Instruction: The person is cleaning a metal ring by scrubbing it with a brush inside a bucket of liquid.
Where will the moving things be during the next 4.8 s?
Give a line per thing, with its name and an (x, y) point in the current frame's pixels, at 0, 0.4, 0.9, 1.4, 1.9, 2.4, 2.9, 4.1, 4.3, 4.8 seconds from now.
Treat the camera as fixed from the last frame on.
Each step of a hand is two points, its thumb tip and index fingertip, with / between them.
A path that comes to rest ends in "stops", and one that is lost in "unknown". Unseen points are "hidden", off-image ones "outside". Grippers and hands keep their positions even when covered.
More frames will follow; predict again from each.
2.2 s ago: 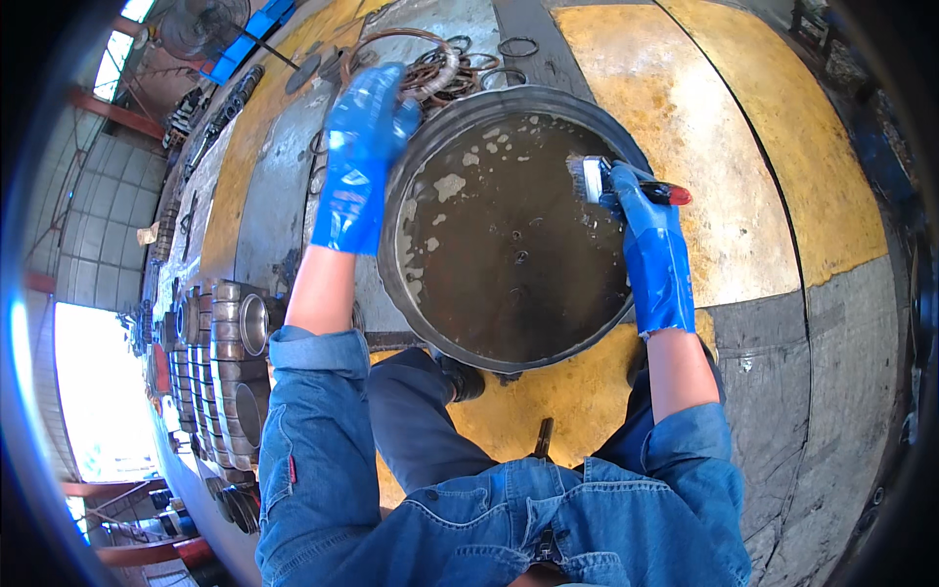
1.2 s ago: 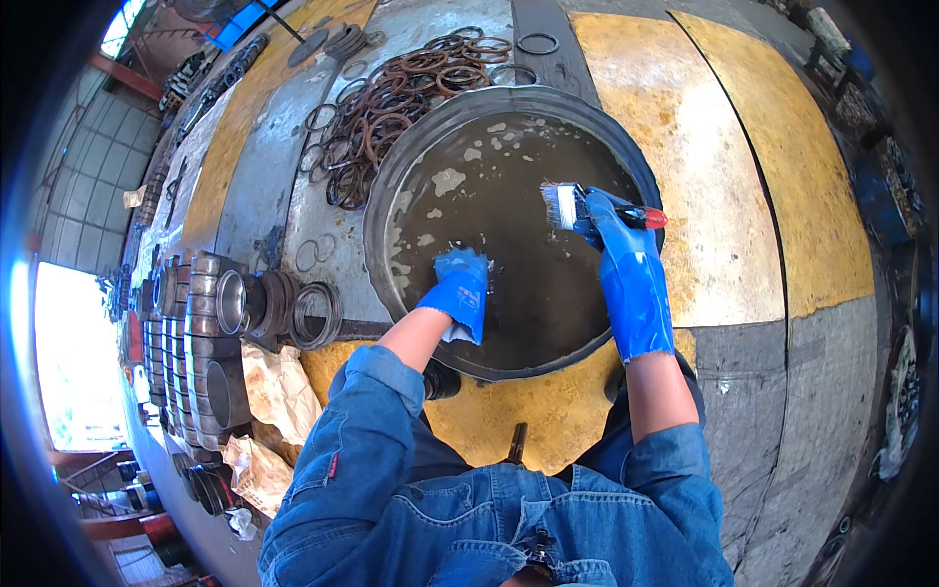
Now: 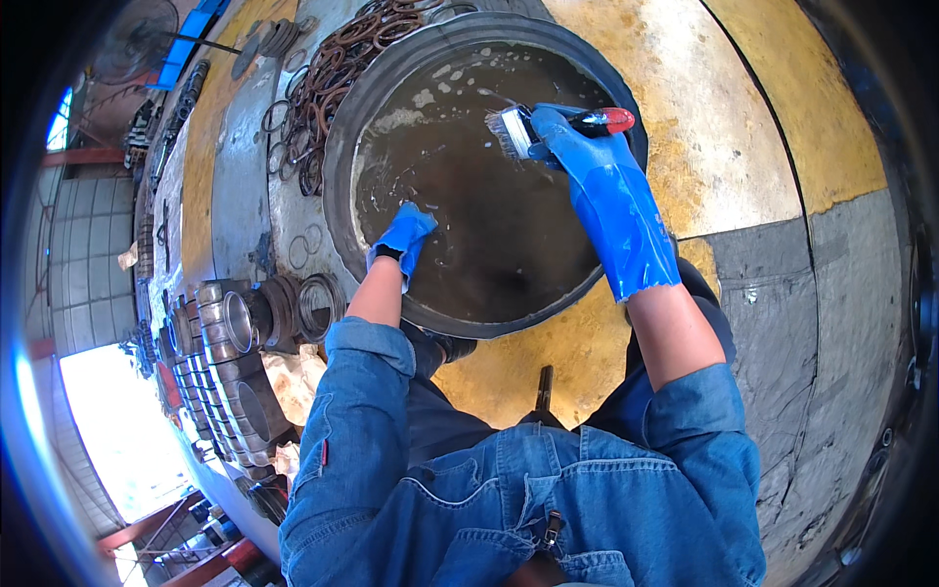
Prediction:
paintbrush with red-tipped black handle: hidden hidden (474, 188) (546, 176) (530, 168) (482, 203) (495, 278) (544, 159) (513, 156) (517, 184)
rusty brown grooved metal ring: hidden (474, 210) (454, 216) (489, 223) (496, 230) (480, 231) (482, 221) (454, 211) (479, 216) (450, 203)
left hand: (430, 220)/(426, 213) (445, 192)/(454, 189) (419, 217)/(422, 209) (455, 224)/(453, 210) (471, 230)/(471, 222) (434, 204)/(454, 214) (453, 212)/(461, 216) (417, 193)/(424, 196) (440, 194)/(450, 202) (420, 189)/(427, 192)

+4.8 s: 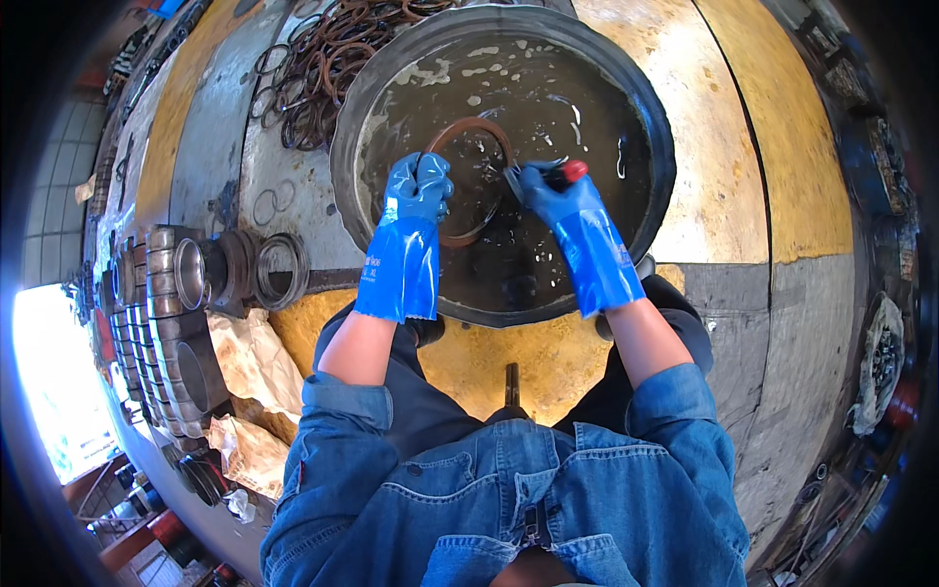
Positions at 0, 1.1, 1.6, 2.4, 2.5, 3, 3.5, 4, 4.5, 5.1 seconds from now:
paintbrush with red-tipped black handle: (540, 178) (520, 198) (541, 181) (539, 199) (521, 206) (529, 208) (523, 190) (511, 207) (509, 204) (532, 187)
rusty brown grooved metal ring: (465, 182) (482, 182) (482, 186) (453, 136) (468, 143) (500, 195) (459, 184) (472, 178) stops
left hand: (440, 160)/(441, 165) (459, 163)/(457, 166) (468, 165)/(463, 167) (377, 139)/(400, 143) (385, 143)/(411, 150) (503, 210)/(492, 179) (433, 150)/(436, 155) (451, 155)/(457, 164) (455, 153)/(459, 162) (465, 155)/(466, 166)
right hand: (525, 168)/(521, 177) (526, 196)/(514, 176) (526, 183)/(531, 180) (523, 184)/(528, 198) (512, 179)/(507, 189) (535, 209)/(529, 200) (511, 191)/(506, 175) (500, 200)/(498, 207) (503, 201)/(502, 191) (520, 186)/(523, 187)

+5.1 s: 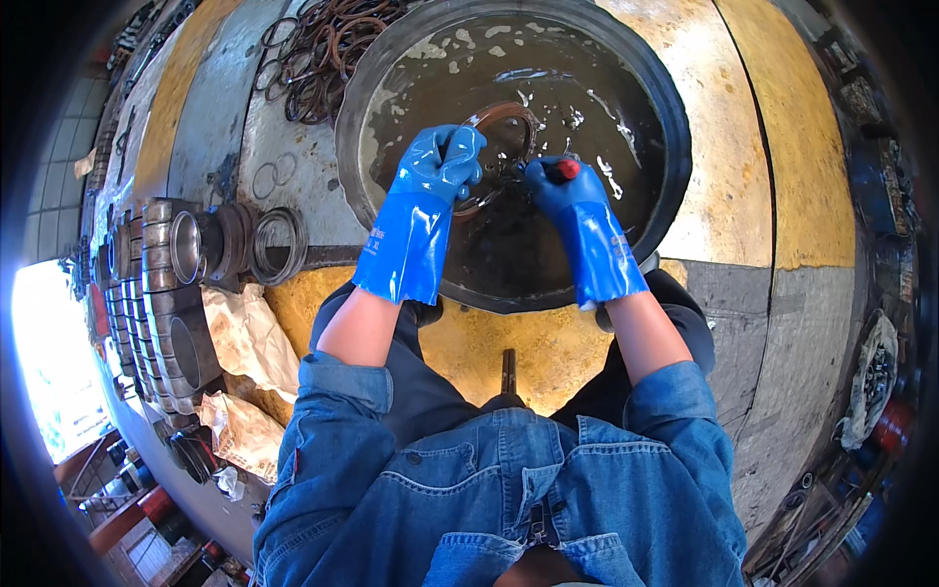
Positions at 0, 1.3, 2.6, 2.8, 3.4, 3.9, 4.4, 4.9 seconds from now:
paintbrush with red-tipped black handle: (543, 172) (489, 211) (563, 164) (543, 173) (533, 181) (525, 172) (523, 200) (542, 186)
rusty brown grooved metal ring: (487, 160) (477, 186) (479, 164) (464, 157) (468, 154) (481, 168) (492, 162) (481, 124)
left hand: (477, 134)/(477, 146) (472, 165)/(464, 157) (454, 148)/(461, 131) (435, 137)/(442, 123) (440, 139)/(448, 121) (472, 157)/(474, 140) (472, 155)/(479, 137) (412, 121)/(429, 100)
right hand: (531, 170)/(533, 172) (492, 212)/(495, 209) (560, 150)/(547, 158) (538, 164)/(536, 173) (522, 178)/(523, 191) (520, 167)/(514, 151) (508, 185)/(502, 193) (539, 157)/(526, 173)

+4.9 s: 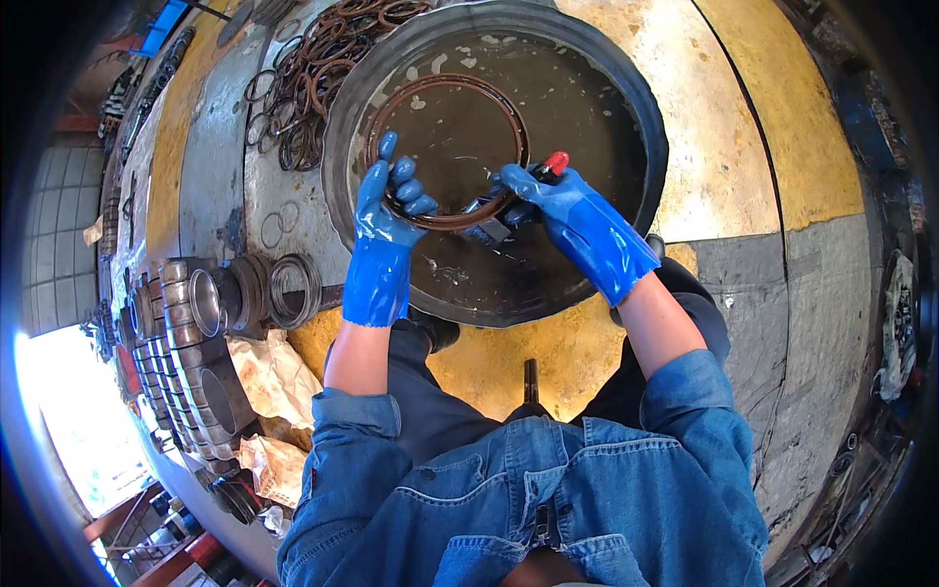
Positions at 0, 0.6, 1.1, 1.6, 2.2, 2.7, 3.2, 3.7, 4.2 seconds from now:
paintbrush with red-tipped black handle: (518, 198) (523, 192) (469, 201) (519, 198) (523, 161) (500, 196) (510, 200) (512, 187) (515, 194)
rusty brown grooved metal ring: (448, 151) (483, 188) (473, 206) (441, 184) (443, 186) (448, 186) (470, 187) (470, 186) (434, 161)
left hand: (382, 162)/(396, 138) (474, 212)/(480, 186) (439, 183)/(441, 173) (411, 174)/(411, 158) (413, 173)/(417, 158) (429, 174)/(427, 158) (454, 184)/(458, 166) (455, 181)/(458, 163) (396, 164)/(399, 144)
right hand: (508, 171)/(502, 188) (512, 191)/(512, 175) (469, 203)/(456, 179) (511, 189)/(509, 204) (513, 162)/(515, 155) (489, 197)/(489, 195) (494, 204)/(495, 212) (510, 184)/(508, 171) (492, 188)/(501, 198)

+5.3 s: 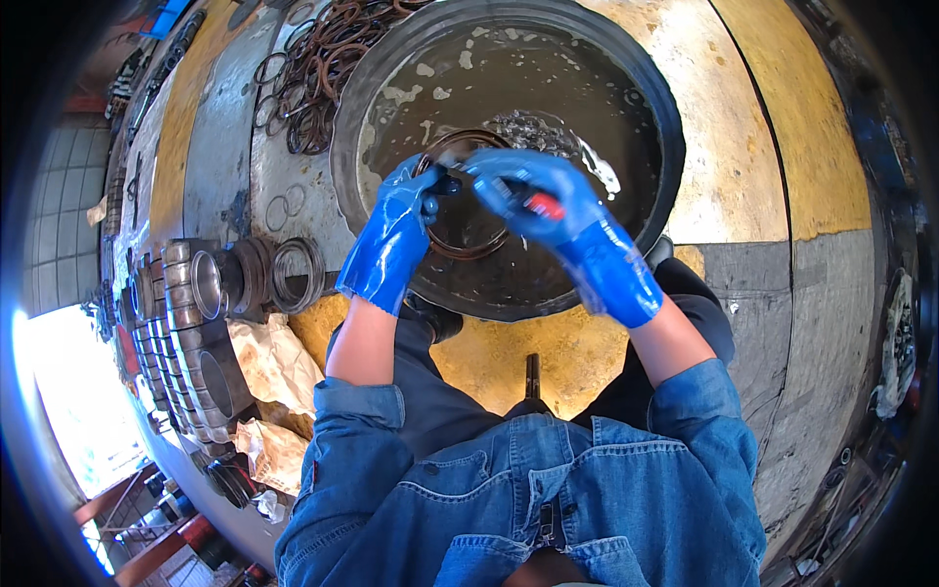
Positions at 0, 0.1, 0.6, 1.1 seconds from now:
paintbrush with red-tipped black handle: (502, 186) (474, 198) (544, 179) (545, 140)
rusty brown grooved metal ring: (468, 194) (477, 194) (465, 169) (459, 169)
left hand: (436, 166)/(441, 158) (438, 169)/(442, 159) (441, 162)/(443, 143) (423, 155)/(428, 140)
right hand: (485, 193)/(476, 169) (473, 206)/(456, 182) (539, 166)/(539, 184) (537, 143)/(527, 126)

